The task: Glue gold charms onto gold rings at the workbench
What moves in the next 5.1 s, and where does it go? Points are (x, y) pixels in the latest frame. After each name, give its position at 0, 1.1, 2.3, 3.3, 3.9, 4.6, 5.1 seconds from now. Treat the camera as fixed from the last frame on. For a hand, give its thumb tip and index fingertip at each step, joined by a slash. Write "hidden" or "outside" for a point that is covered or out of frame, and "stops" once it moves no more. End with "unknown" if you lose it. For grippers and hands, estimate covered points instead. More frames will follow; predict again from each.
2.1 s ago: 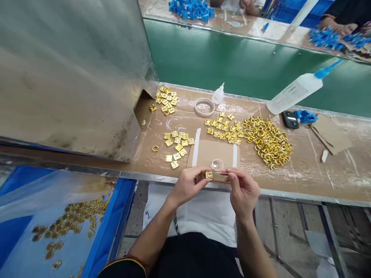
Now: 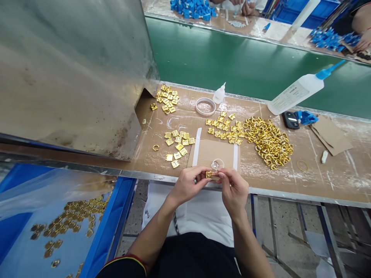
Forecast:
thin glue applicator stick: (216, 174) (215, 173) (224, 169) (224, 165) (216, 174) stops
right hand: (220, 172)/(215, 174) (218, 172)/(213, 173) (229, 167)/(224, 169) (230, 163)/(226, 164) (221, 173)/(217, 173) (218, 173)/(214, 175) (217, 173)/(213, 176)

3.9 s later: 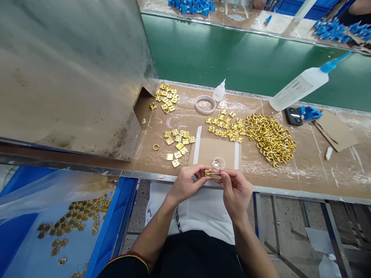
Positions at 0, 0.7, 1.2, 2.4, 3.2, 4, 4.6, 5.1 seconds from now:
thin glue applicator stick: (217, 173) (215, 173) (215, 173) (215, 173) (226, 167) (225, 162) (218, 171) (215, 173)
right hand: (222, 172)/(218, 172) (219, 172)/(215, 174) (218, 171)/(214, 175) (218, 172)/(214, 176) (230, 166)/(227, 170) (229, 159)/(227, 166) (225, 168)/(220, 171) (219, 170)/(215, 173)

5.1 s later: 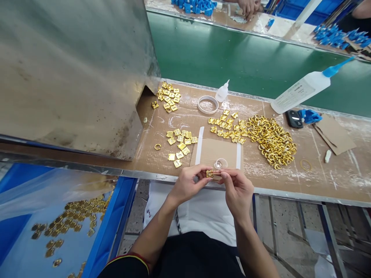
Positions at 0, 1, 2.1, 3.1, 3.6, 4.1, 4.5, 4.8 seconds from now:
square gold charm: (209, 175) (210, 175) (209, 172) (125, 232) outside outside outside (166, 240)
thin glue applicator stick: (219, 174) (218, 174) (222, 171) (146, 213) hidden hidden hidden hidden
gold ring: hidden hidden hidden hidden hidden hidden outside (199, 225)
left hand: (212, 177)/(214, 171) (212, 178)/(214, 171) (210, 176)/(213, 169) (124, 244)/(141, 211) outside/(57, 258) outside outside/(54, 264) (156, 272)/(170, 212)
right hand: (222, 171)/(218, 174) (221, 171)/(217, 176) (231, 169)/(226, 173) (159, 208)/(149, 214) (20, 140)/(36, 131) outside unknown

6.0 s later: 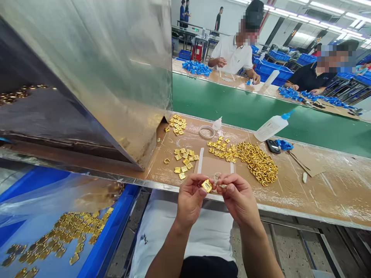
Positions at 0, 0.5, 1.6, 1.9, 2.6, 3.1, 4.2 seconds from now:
gold ring: (223, 186) (221, 181) (208, 182) (208, 183) (209, 182) (206, 181) (211, 184)
left hand: (207, 190)/(206, 180) (215, 187)/(212, 179) (213, 188)/(208, 182) (207, 186)/(204, 179) (207, 185)/(206, 180) (201, 179)/(205, 179) (209, 182)/(212, 185)
right hand: (227, 185)/(224, 183) (219, 182)/(218, 176) (211, 184)/(205, 183) (213, 183)/(203, 176) (211, 183)/(207, 180) (213, 186)/(212, 180) (217, 185)/(210, 189)

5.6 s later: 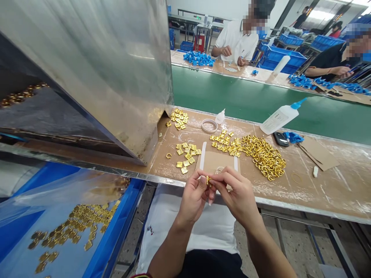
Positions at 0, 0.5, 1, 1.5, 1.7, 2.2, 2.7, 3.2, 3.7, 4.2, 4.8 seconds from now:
square gold charm: (208, 181) (207, 182) (206, 181) (203, 181) (200, 179) (202, 179) (203, 180) (200, 179) (200, 179) (202, 181) (208, 184)
left hand: (207, 175)/(209, 181) (206, 176)/(208, 181) (202, 174)/(209, 183) (202, 172)/(205, 183) (201, 166)/(202, 183) (203, 167)/(204, 180) (198, 166)/(205, 179) (198, 168)/(202, 179) (195, 172)/(201, 178) (199, 175)/(204, 182) (206, 185)/(208, 184)
right hand: (213, 177)/(207, 181) (214, 178)/(206, 180) (214, 179)/(205, 175) (210, 180)/(206, 177) (210, 181)/(206, 180) (213, 180)/(208, 181) (212, 179)/(210, 184) (210, 180)/(207, 185) (209, 179)/(207, 185) (204, 185)/(206, 181) (215, 184)/(209, 184)

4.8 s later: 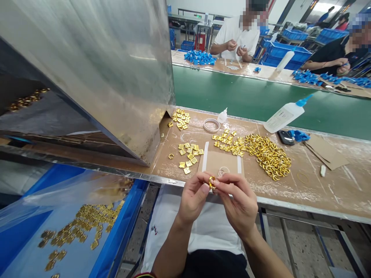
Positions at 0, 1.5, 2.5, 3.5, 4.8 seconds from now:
square gold charm: (212, 185) (201, 181) (211, 185) (215, 200) (211, 190)
gold ring: (212, 181) (205, 181) (215, 185) (216, 201) (215, 189)
left hand: (209, 186)/(212, 185) (200, 171)/(203, 182) (210, 170)/(213, 187) (213, 190)/(215, 198) (209, 172)/(212, 190)
right hand: (218, 185)/(212, 185) (210, 182)/(210, 185) (218, 185)/(222, 195) (219, 196)/(219, 203) (218, 189)/(219, 198)

